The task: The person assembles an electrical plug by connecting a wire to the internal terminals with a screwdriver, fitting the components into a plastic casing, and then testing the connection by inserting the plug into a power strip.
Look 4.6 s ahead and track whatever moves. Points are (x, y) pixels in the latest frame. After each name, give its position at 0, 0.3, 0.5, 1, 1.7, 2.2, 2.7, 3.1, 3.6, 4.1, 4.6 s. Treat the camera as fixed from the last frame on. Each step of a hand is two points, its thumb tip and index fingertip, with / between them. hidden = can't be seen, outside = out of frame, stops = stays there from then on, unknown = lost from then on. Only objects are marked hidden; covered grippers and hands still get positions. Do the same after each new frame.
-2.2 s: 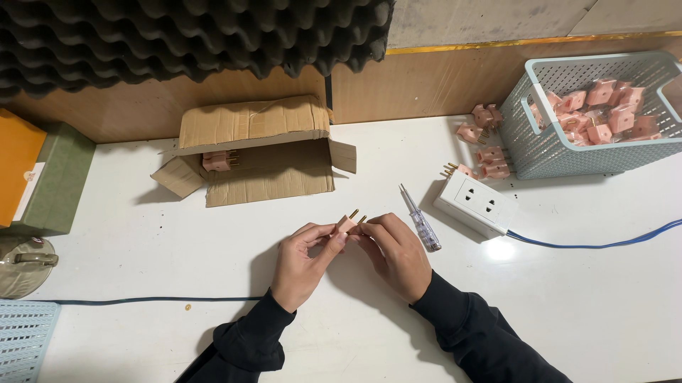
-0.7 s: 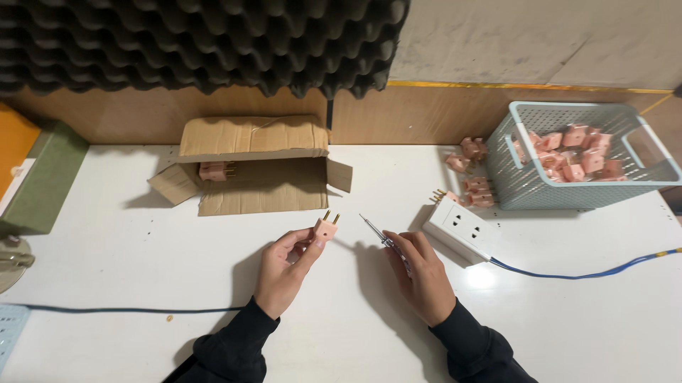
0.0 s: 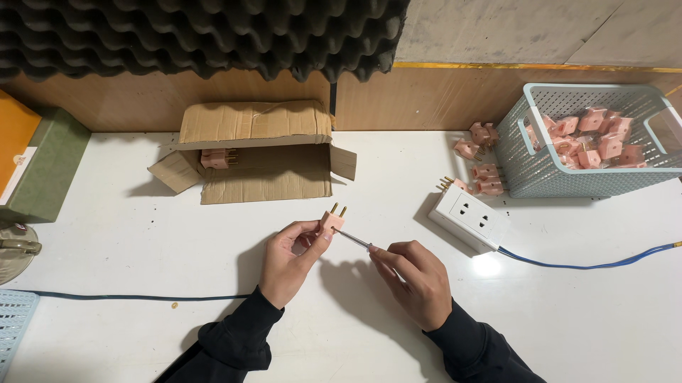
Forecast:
pink two-pin plug with dark blue cord: (331, 222) (332, 224) (334, 225) (334, 228) (341, 242) (352, 271) (353, 280) (356, 285) stops
clear-handled tester screwdriver: (370, 247) (369, 248) (368, 249) (370, 254) (371, 258) (389, 266) hidden hidden hidden hidden (390, 267)
left hand: (327, 234)/(328, 235) (329, 235)/(330, 233) (330, 236)/(330, 234) (330, 241)/(327, 240) (330, 248)/(326, 247) (328, 279)/(335, 274) (336, 279)/(337, 284) (342, 286)/(339, 288) (337, 293)/(338, 292) (325, 300)/(338, 292) (333, 289)/(336, 289)
right hand: (378, 257)/(374, 250) (377, 259)/(373, 250) (374, 260)/(372, 251) (373, 263)/(375, 256) (376, 264)/(372, 262) (380, 276)/(384, 268) (384, 271)/(371, 275) (393, 285)/(371, 280) (378, 286)/(369, 281) (376, 289)/(365, 276) (377, 282)/(384, 264)

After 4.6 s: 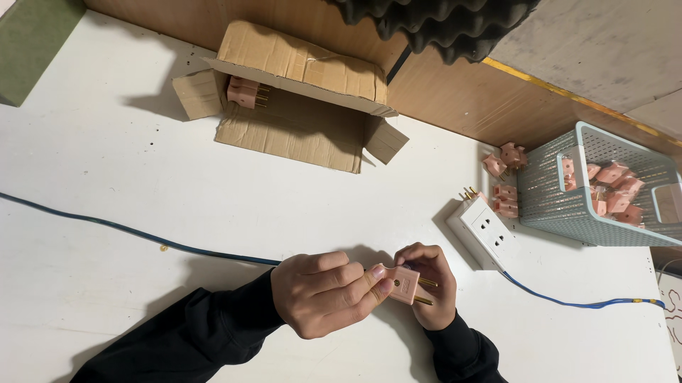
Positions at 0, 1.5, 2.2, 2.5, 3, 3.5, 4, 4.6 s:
pink two-pin plug with dark blue cord: (403, 284) (396, 266) (396, 236) (367, 200) (375, 212) (374, 216) (374, 216) (367, 197)
clear-handled tester screwdriver: (410, 266) hidden (391, 269) (406, 250) (415, 259) (407, 256) (409, 258) (434, 231)
left hand: (381, 283)/(385, 283) (378, 261)/(378, 267) (385, 243)/(379, 241) (364, 214)/(364, 198) (371, 224)/(369, 215) (368, 227)/(366, 224) (369, 228)/(365, 222) (363, 213)/(358, 198)
right hand: (395, 278)/(408, 262) (401, 283)/(386, 285) (398, 274)/(382, 278) (405, 260)/(402, 248) (408, 262)/(418, 252) (415, 266)/(412, 257) (408, 266)/(403, 257) (437, 251)/(436, 228)

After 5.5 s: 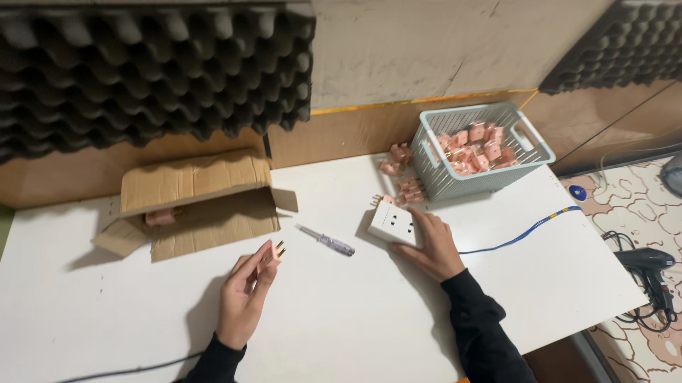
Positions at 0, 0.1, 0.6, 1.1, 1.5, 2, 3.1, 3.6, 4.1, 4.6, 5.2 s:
pink two-pin plug with dark blue cord: (273, 256) (274, 258) (274, 271) (295, 291) (304, 293) (308, 295) stops
white power strip with blue wires: (399, 226) (398, 226) (322, 290) (317, 294) (318, 293) (314, 295) (320, 293) stops
left hand: (272, 268)/(269, 244) (275, 270)/(269, 252) (275, 287)/(274, 255) (300, 302)/(288, 301) (309, 303)/(300, 300) (308, 293)/(296, 301) (297, 241)/(287, 224) (305, 250)/(303, 250) (299, 244)/(296, 239) stops
right hand: (394, 247)/(408, 209) (398, 248)/(410, 211) (325, 314)/(321, 265) (321, 318)/(314, 271) (320, 319)/(312, 266) (319, 289)/(316, 289) (331, 238)/(332, 234) (328, 251)/(326, 242) (337, 243)/(336, 226) stops

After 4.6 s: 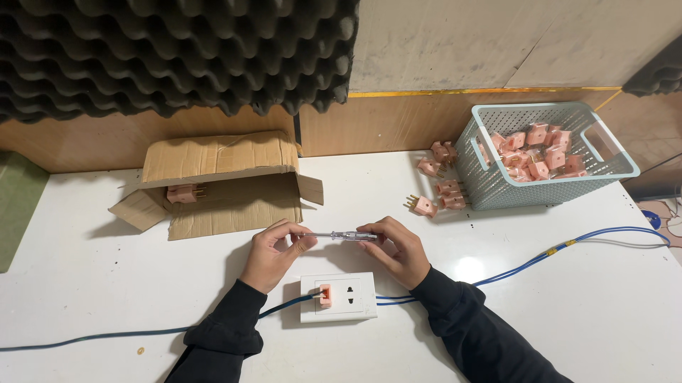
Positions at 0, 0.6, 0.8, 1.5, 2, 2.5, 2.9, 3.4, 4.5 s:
right hand: (361, 244)/(361, 229) (360, 247)/(360, 230) (360, 247)/(358, 230) (358, 248)/(355, 230) (357, 249)/(353, 233) (357, 252)/(352, 236) stops

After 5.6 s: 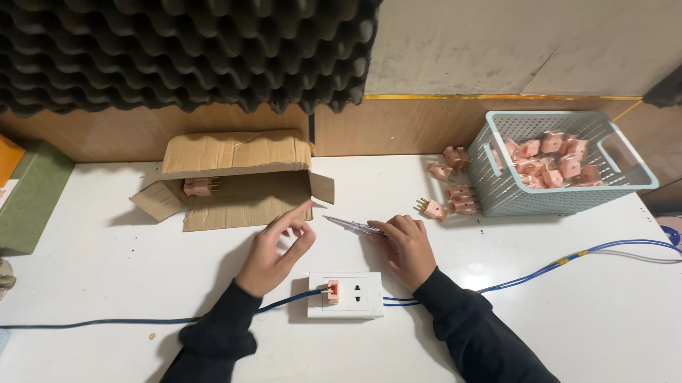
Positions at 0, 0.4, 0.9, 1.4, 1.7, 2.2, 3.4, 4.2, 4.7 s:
pink two-pin plug with dark blue cord: (334, 292) (334, 292) (331, 292) (334, 284) (354, 281) (362, 290) stops
clear-handled tester screwdriver: (358, 226) (356, 227) (350, 229) (350, 229) (350, 229) (350, 229) (356, 228) (356, 237) (353, 239)
left hand: (314, 237)/(308, 205) (319, 326)/(327, 277) (312, 320)/(320, 280) (318, 321)/(318, 283) (319, 321)/(317, 283) (319, 323)/(317, 283) (309, 231)/(308, 218) (323, 244)/(322, 232) (321, 240)/(318, 238)
right hand: (376, 236)/(371, 223) (374, 233)/(369, 219) (319, 311)/(318, 280) (324, 293)/(320, 278) (337, 293)/(338, 270) (352, 299)/(348, 280) (370, 237)/(369, 228) (369, 245)/(365, 233) (366, 245)/(361, 235)

